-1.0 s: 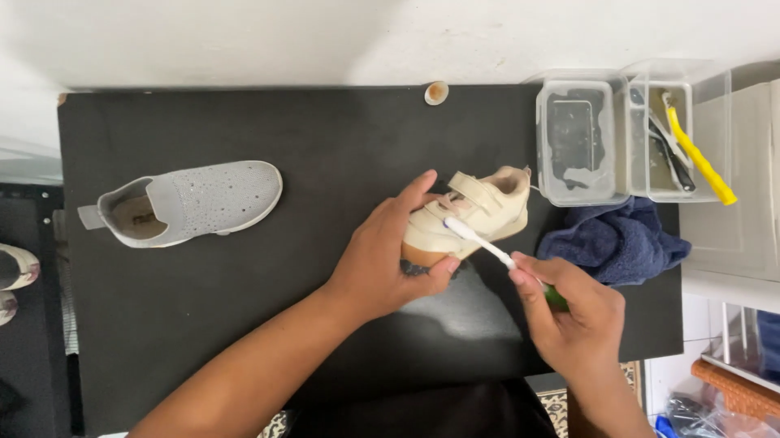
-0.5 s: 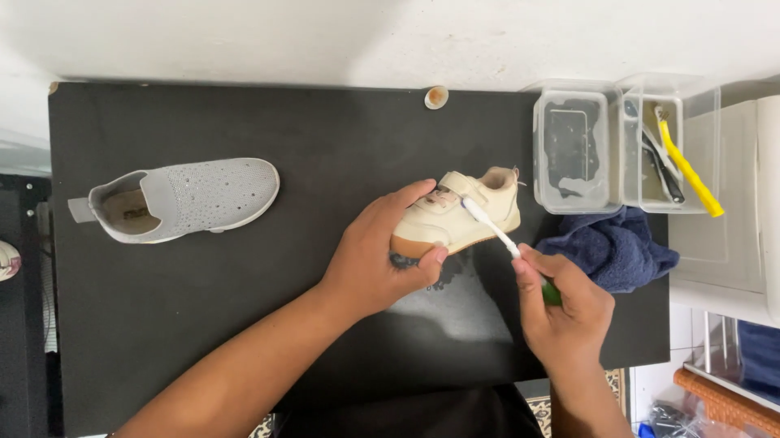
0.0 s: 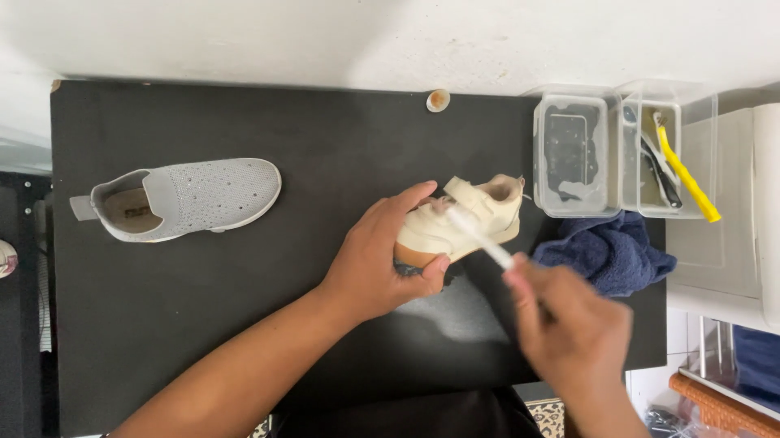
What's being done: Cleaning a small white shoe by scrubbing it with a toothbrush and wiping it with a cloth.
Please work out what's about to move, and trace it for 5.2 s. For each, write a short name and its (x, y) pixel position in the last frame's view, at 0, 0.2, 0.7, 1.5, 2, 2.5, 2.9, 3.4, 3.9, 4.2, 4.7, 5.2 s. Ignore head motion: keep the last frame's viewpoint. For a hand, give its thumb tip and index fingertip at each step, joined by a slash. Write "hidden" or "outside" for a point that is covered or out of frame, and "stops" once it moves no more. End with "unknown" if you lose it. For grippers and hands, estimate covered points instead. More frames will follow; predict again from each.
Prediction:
small white sneaker: (459, 221) (461, 225) (457, 209) (462, 223) (462, 221) (462, 219) (466, 223) (467, 220) (468, 224) (470, 226) (474, 232) (476, 238)
white and green toothbrush: (501, 257) (508, 256) (503, 245) (499, 254) (525, 233) (515, 247) (475, 272) (475, 270) (506, 257) (514, 241) (532, 244) (565, 261)
left hand: (438, 266)/(431, 188) (441, 267)/(433, 190) (439, 241)/(425, 179) (433, 252)/(448, 196) (438, 257)/(449, 190) (434, 250)/(445, 188) (438, 257)/(446, 187) (440, 256)/(441, 180) (440, 261)/(445, 191) (442, 262)/(447, 194) (440, 272)/(461, 211) (443, 274)/(465, 212)
right hand: (513, 277)/(515, 265) (520, 277)/(523, 268) (506, 263)/(515, 263) (504, 274)/(509, 268) (524, 250)/(531, 251) (517, 266)/(523, 263) (483, 295)/(488, 285) (483, 290)/(485, 279) (514, 277)/(516, 269) (517, 258)/(519, 248) (533, 259)/(533, 249) (570, 280)/(566, 267)

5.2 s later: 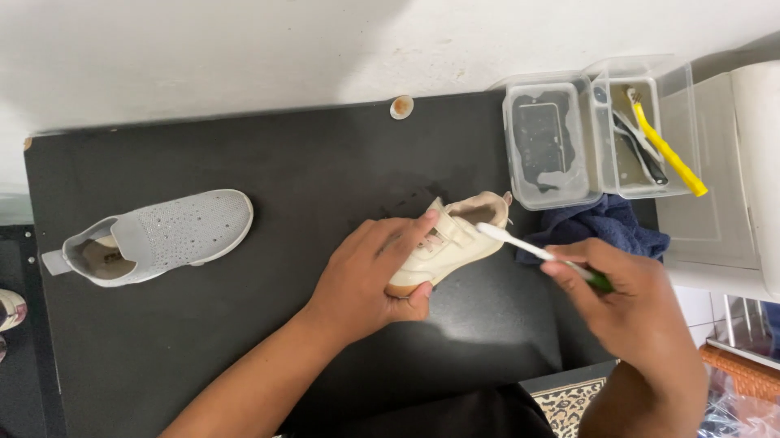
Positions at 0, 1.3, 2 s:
small white sneaker: (448, 243) (438, 225) (441, 229)
white and green toothbrush: (544, 255) (509, 235) (493, 255)
left hand: (422, 282)/(431, 220) (411, 259)/(410, 196) (414, 265)/(414, 200)
right hand: (550, 274)/(545, 261) (509, 252)/(511, 249) (493, 275)/(496, 277)

